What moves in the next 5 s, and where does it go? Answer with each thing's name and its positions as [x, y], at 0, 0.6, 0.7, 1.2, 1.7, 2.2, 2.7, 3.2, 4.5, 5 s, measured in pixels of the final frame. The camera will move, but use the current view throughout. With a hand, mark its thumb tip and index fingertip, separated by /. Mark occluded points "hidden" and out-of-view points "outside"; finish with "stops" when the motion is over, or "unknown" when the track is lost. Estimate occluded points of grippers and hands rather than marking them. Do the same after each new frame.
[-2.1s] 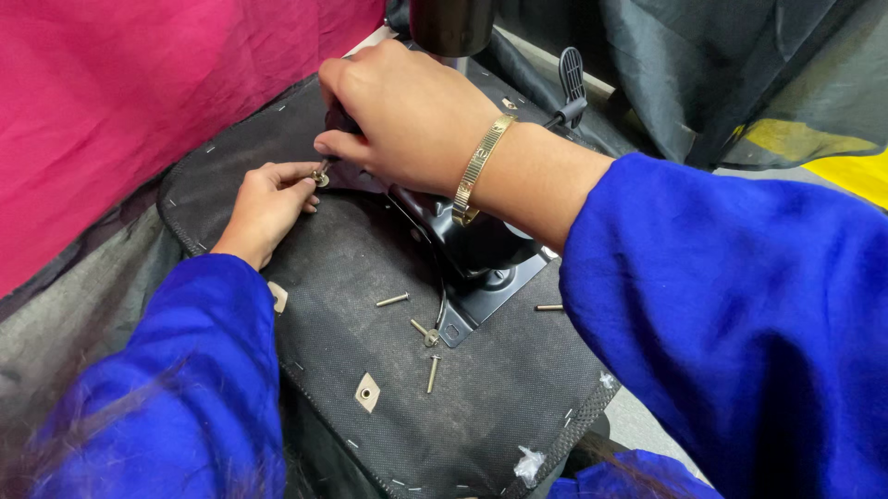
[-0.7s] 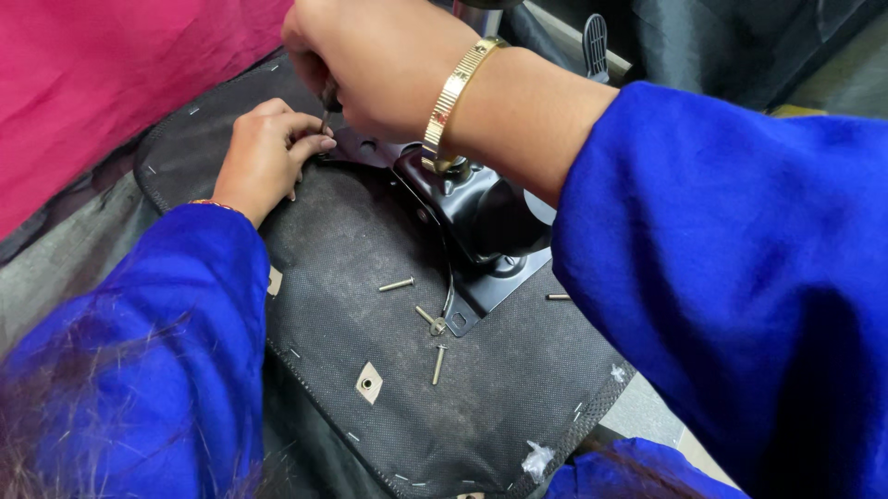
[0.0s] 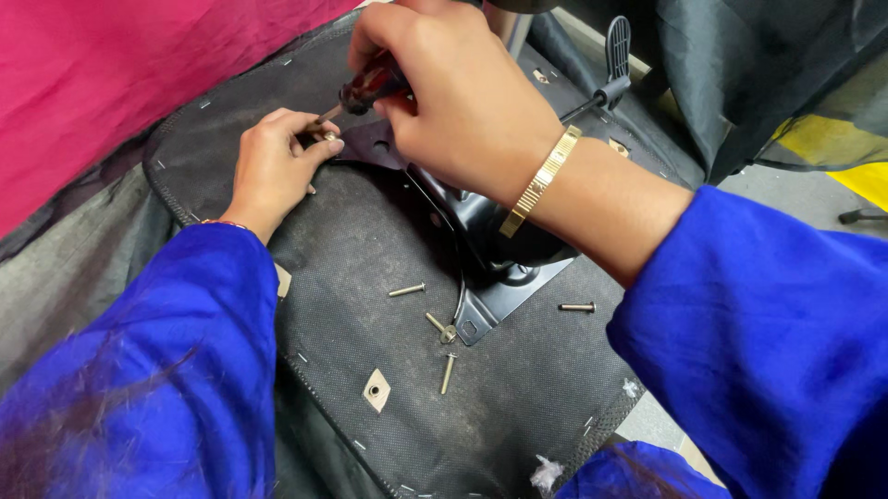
red and black screwdriver: [364, 91] [400, 115] [414, 134] [472, 184] [492, 179] [589, 140] [686, 286] [820, 273] [735, 193] [645, 278]
metal bolt with washer: [327, 137] [347, 163] [351, 164] [355, 162] [361, 158] [370, 152] [668, 197] [788, 207] [658, 177] [510, 259]
left hand: [337, 148]/[330, 135] [345, 162]/[342, 149] [352, 161]/[348, 147] [359, 159]/[337, 152] [301, 138]/[291, 148] [359, 145]/[372, 153] [663, 149]/[642, 150] [724, 179]/[681, 184] [627, 169]/[637, 166] [480, 260]/[496, 251]
right hand: [396, 95]/[368, 64] [419, 137]/[402, 97] [438, 157]/[421, 117] [491, 206]/[480, 170] [511, 203]/[520, 155] [722, 30]/[661, 75] [672, 128]/[642, 164] [815, 187]/[754, 193] [659, 209]/[673, 183] [592, 304]/[596, 274]

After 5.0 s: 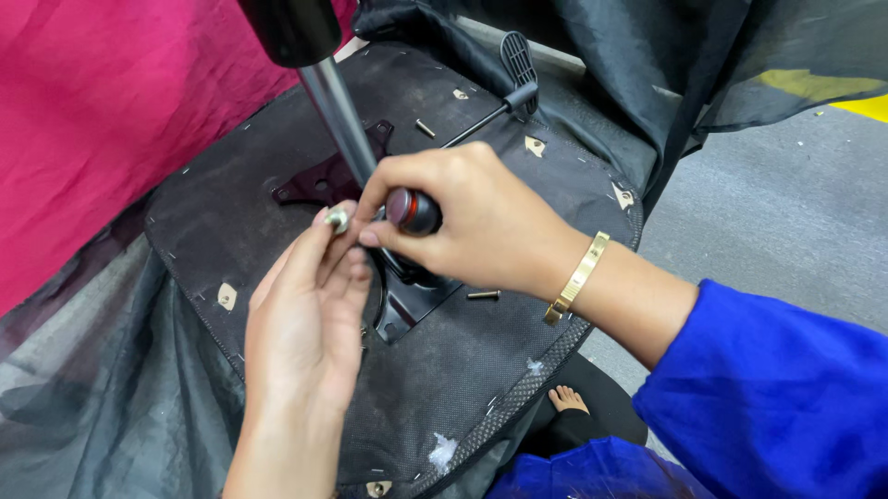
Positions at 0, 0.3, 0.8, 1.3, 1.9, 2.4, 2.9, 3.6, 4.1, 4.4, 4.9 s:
red and black screwdriver: [415, 212] [459, 185] [530, 151] [604, 106] [619, 133] [582, 183] [547, 151] stops
metal bolt with washer: [337, 219] [335, 307] [346, 283] [345, 275] stops
left hand: [316, 224]/[339, 217] [324, 303]/[324, 307] [337, 283]/[328, 279] [333, 253]/[321, 244] [434, 322]/[407, 307] [469, 453]/[436, 444] [471, 360]/[431, 348] [398, 296]/[391, 301] [388, 286]/[376, 298] stops
right hand: [364, 237]/[366, 215] [410, 214]/[412, 198] [479, 197]/[485, 161] [541, 152]/[546, 130] [588, 160]/[566, 141] [574, 181]/[551, 195] [573, 171]/[538, 184] [500, 213]/[489, 205] [492, 213]/[480, 199] [488, 207]/[477, 197] [486, 202]/[476, 190]

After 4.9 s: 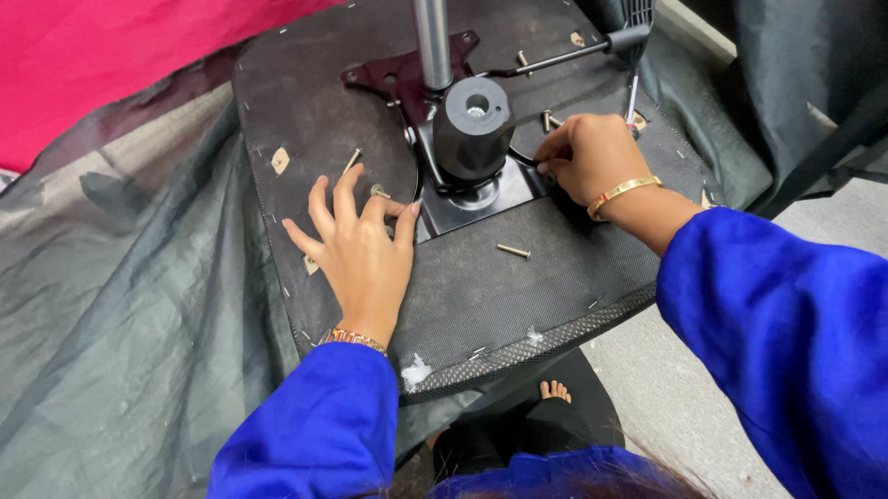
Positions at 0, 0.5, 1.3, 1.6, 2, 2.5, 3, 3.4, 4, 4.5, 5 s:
left hand: [416, 212]/[399, 220] [418, 210]/[398, 221] [416, 213]/[399, 221] [415, 212]/[400, 220] [415, 216]/[400, 223] [417, 217]/[402, 224] [418, 221]/[406, 226] stops
right hand: [546, 169]/[541, 153] [551, 163]/[539, 161] [549, 162]/[548, 157] [551, 167]/[550, 161] [552, 168]/[546, 162] [551, 170]/[547, 160] [561, 179]/[553, 164] [566, 174]/[559, 164] [566, 175]/[552, 168] [562, 176]/[556, 162] [552, 181]/[554, 167]

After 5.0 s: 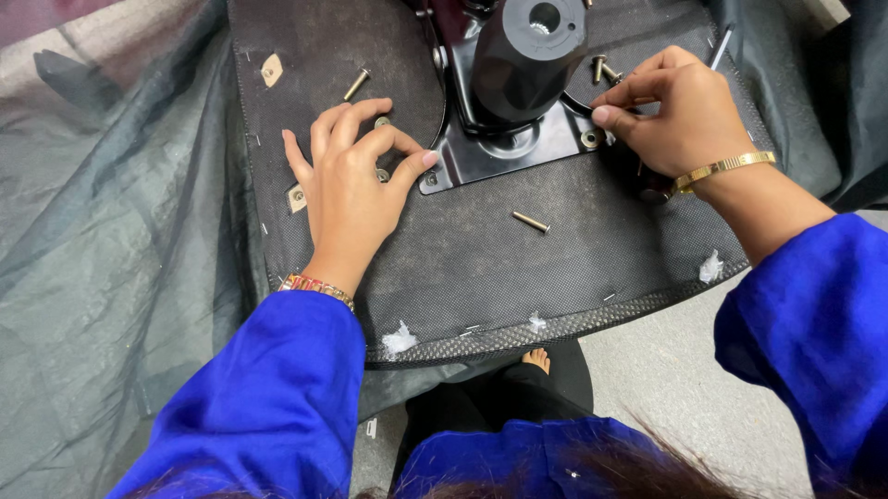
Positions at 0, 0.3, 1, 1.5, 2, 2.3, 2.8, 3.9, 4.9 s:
black chair mechanism with gas cylinder: [511, 67] [511, 67] [511, 67] [499, 56] [495, 59] [476, 60] [479, 54] [485, 60] [496, 71]
left hand: [435, 161]/[413, 160] [434, 161]/[412, 159] [432, 154]/[414, 156] [435, 157]/[409, 84] [429, 124]/[408, 41] [423, 124]/[402, 45] [433, 119]/[406, 42] [428, 112]/[407, 40] [443, 117]/[435, 63]
right hand: [597, 121]/[601, 103] [604, 125]/[598, 101] [597, 126]/[595, 91] [557, 179]/[583, 85] [573, 164]/[563, 99] [594, 151]/[551, 98] [587, 116]/[561, 85] [596, 121]/[580, 108] [615, 171]/[586, 106]

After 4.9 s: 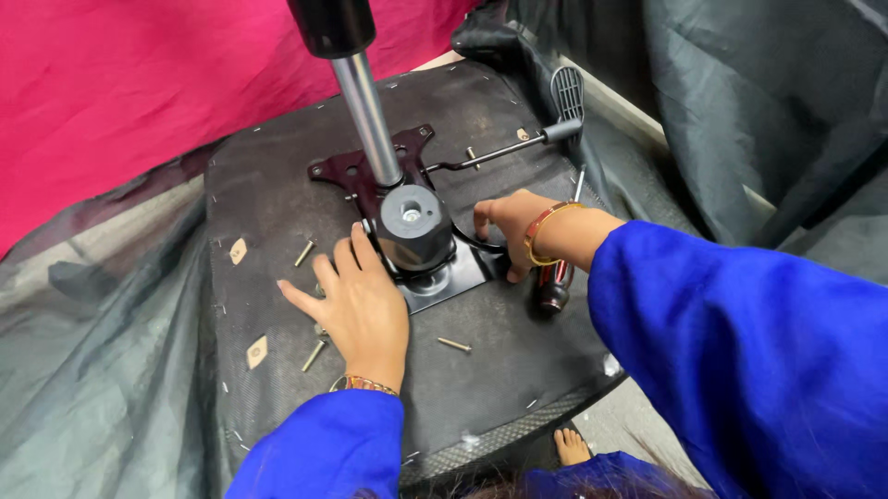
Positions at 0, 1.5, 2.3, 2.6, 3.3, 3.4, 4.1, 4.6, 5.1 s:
black chair mechanism with gas cylinder: [407, 225] [403, 224] [409, 236] [409, 238] [414, 243] [412, 242] [408, 238] stops
left hand: [366, 267]/[354, 231] [333, 330]/[328, 305] [356, 340]/[350, 287] [356, 340]/[350, 288] [355, 335]/[353, 287] [356, 337]/[353, 288] [357, 336]/[350, 287] [350, 330]/[348, 301] [359, 339]/[361, 298]
right hand: [519, 281]/[487, 234] [516, 237]/[506, 228] [497, 226]/[484, 212] [494, 225]/[479, 215] stops

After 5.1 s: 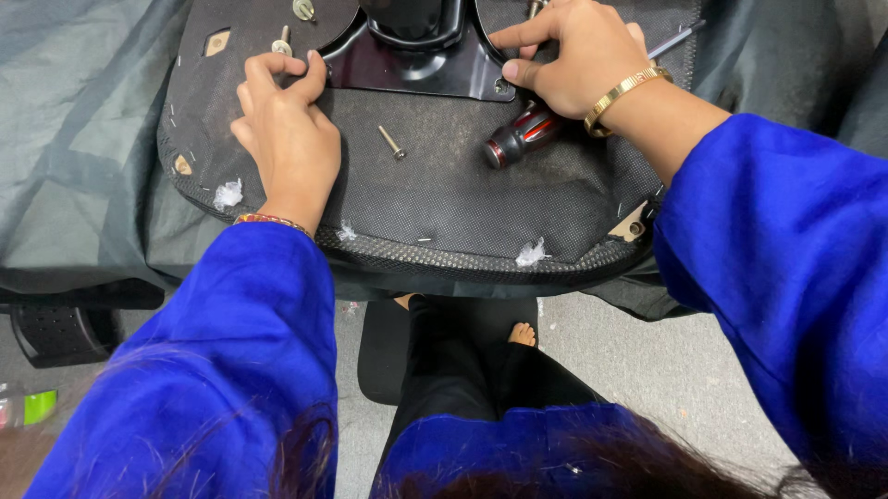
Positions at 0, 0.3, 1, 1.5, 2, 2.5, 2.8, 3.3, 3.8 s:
black chair mechanism with gas cylinder: [416, 25] [419, 29] [428, 33] outside outside outside outside outside outside
left hand: [309, 107]/[328, 65] [309, 107]/[331, 62] [320, 82]/[341, 62] [332, 107]/[343, 60] [355, 104]/[340, 83] [322, 45]/[307, 53] [319, 42]/[311, 48] [315, 44]/[299, 52] [325, 46]/[308, 50]

